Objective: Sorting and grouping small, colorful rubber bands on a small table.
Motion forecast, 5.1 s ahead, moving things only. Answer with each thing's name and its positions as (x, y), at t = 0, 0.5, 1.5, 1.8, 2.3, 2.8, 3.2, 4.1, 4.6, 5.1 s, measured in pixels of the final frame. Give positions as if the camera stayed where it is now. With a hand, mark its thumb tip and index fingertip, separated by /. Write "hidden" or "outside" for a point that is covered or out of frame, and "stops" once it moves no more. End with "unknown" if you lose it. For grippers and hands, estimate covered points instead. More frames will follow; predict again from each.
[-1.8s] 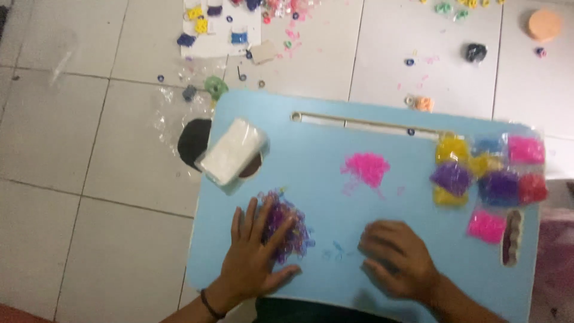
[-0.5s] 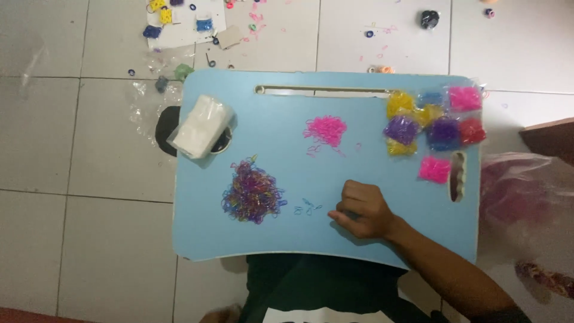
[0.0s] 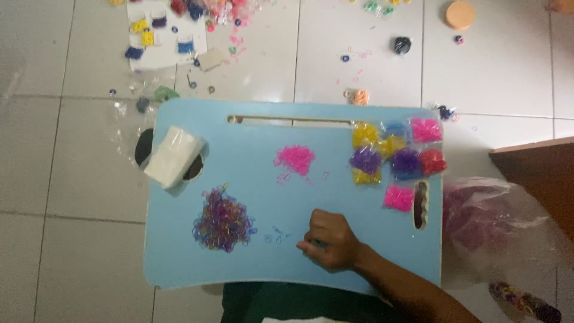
right hand: (295, 242)/(308, 246) (292, 235)/(307, 236) (289, 211)/(292, 192) (289, 212)/(291, 195) (281, 234)/(283, 210) (288, 229)/(290, 213) (290, 225)/(292, 212) (273, 255)/(265, 218) (272, 255)/(267, 218) (270, 249)/(266, 217)

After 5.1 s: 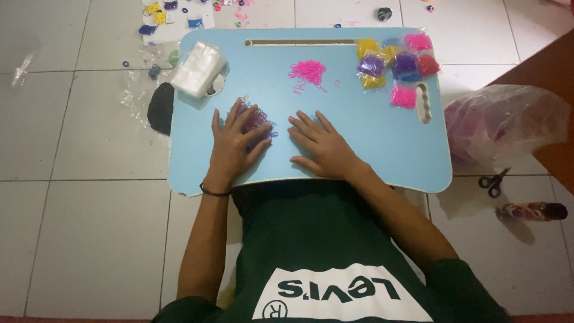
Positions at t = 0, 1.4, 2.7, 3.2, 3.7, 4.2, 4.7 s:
small bunch of blue rubber bands: (298, 136) (298, 136) (298, 136) (298, 136) (298, 136) (307, 127) (306, 129)
left hand: (271, 140)/(272, 126) (280, 134)/(285, 125) (274, 143)/(278, 125) (278, 146)/(285, 127) (276, 148)/(285, 124) (272, 143)/(276, 133) (272, 144)/(279, 130)
right hand: (290, 162)/(285, 130) (298, 138)/(302, 136) (287, 155)/(290, 127) (285, 158)/(285, 129) (286, 156)/(288, 133) (290, 150)/(293, 127) (284, 158)/(288, 134)

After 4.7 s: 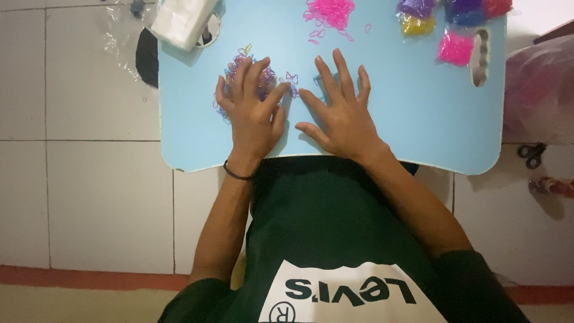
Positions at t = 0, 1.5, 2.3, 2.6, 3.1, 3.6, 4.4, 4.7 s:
left hand: (280, 103)/(288, 86) (285, 110)/(295, 95) (282, 100)/(288, 94) (288, 103)/(297, 100) (285, 105)/(298, 91) (270, 96)/(278, 79) (267, 104)/(275, 86) (266, 102)/(272, 85)
right hand: (294, 123)/(300, 91) (296, 123)/(298, 94) (299, 131)/(295, 114) (327, 105)/(326, 100) (301, 124)/(306, 96) (288, 138)/(284, 98) (308, 148)/(308, 111) (371, 143)/(374, 115)

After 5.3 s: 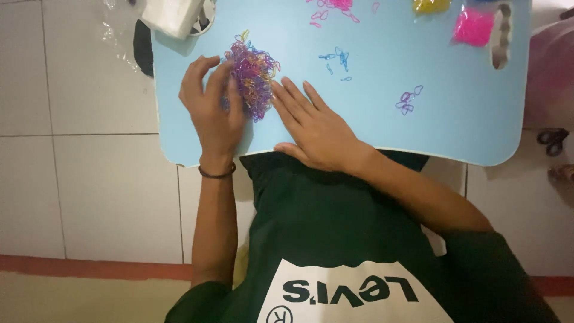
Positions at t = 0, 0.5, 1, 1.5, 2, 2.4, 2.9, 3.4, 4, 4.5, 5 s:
pile of multicolored rubber bands: (251, 76) (254, 71) (253, 74) (252, 74) (251, 72) (248, 76) (250, 82) (253, 85) (238, 84) (229, 85) (229, 85)
left hand: (238, 82)/(234, 61) (256, 89)/(253, 62) (248, 91)/(245, 55) (254, 86)/(241, 52) (253, 85)/(242, 52) (260, 87)/(247, 53) (246, 92)/(227, 57) (253, 96)/(235, 59) (281, 105)/(277, 75) (281, 112)/(286, 88) (290, 106)/(294, 81)
right hand: (275, 145)/(276, 95) (271, 135)/(265, 85) (265, 146)/(257, 96) (261, 129)/(253, 78) (265, 151)/(258, 105) (282, 161)/(271, 113) (285, 157)/(281, 107) (293, 142)/(294, 96) (281, 127)/(283, 83) (298, 121)/(301, 89) (293, 126)/(294, 88)

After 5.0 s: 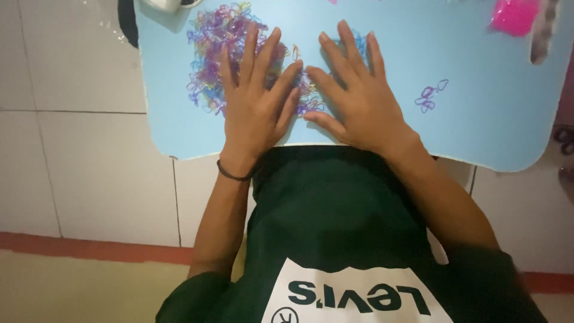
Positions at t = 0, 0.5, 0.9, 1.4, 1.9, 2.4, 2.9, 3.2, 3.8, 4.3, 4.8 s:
left hand: (298, 87)/(304, 60) (290, 86)/(295, 65) (299, 102)/(315, 82) (296, 103)/(311, 91) (290, 102)/(306, 78) (295, 102)/(310, 75) (291, 97)/(302, 72) (286, 98)/(300, 71) (300, 111)/(309, 99) (299, 118)/(314, 105) (296, 112)/(311, 94)
right hand: (301, 111)/(303, 67) (321, 88)/(323, 63) (321, 88)/(322, 65) (323, 105)/(316, 101) (328, 108)/(312, 95) (329, 102)/(318, 98) (351, 102)/(343, 85) (360, 92)/(357, 69) (340, 118)/(327, 95) (344, 118)/(326, 101) (332, 127)/(318, 100)

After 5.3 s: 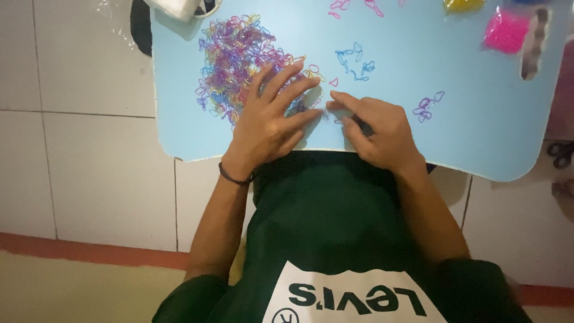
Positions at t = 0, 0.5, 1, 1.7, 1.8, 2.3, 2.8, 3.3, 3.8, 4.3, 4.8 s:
left hand: (306, 119)/(324, 107) (311, 121)/(325, 107) (307, 127)/(329, 112) (307, 107)/(319, 91) (307, 106)/(323, 86) (309, 102)/(318, 90) (307, 100)/(312, 92) (308, 97)/(311, 89) (307, 99)/(313, 92) stops
right hand: (348, 122)/(336, 90) (348, 120)/(339, 87) (350, 117)/(341, 84) (342, 113)/(334, 83) (346, 108)/(338, 80) (329, 109)/(330, 72) (320, 120)/(322, 90) (323, 126)/(326, 106) (313, 132)/(315, 97) (313, 133)/(316, 95) (312, 135)/(314, 92)

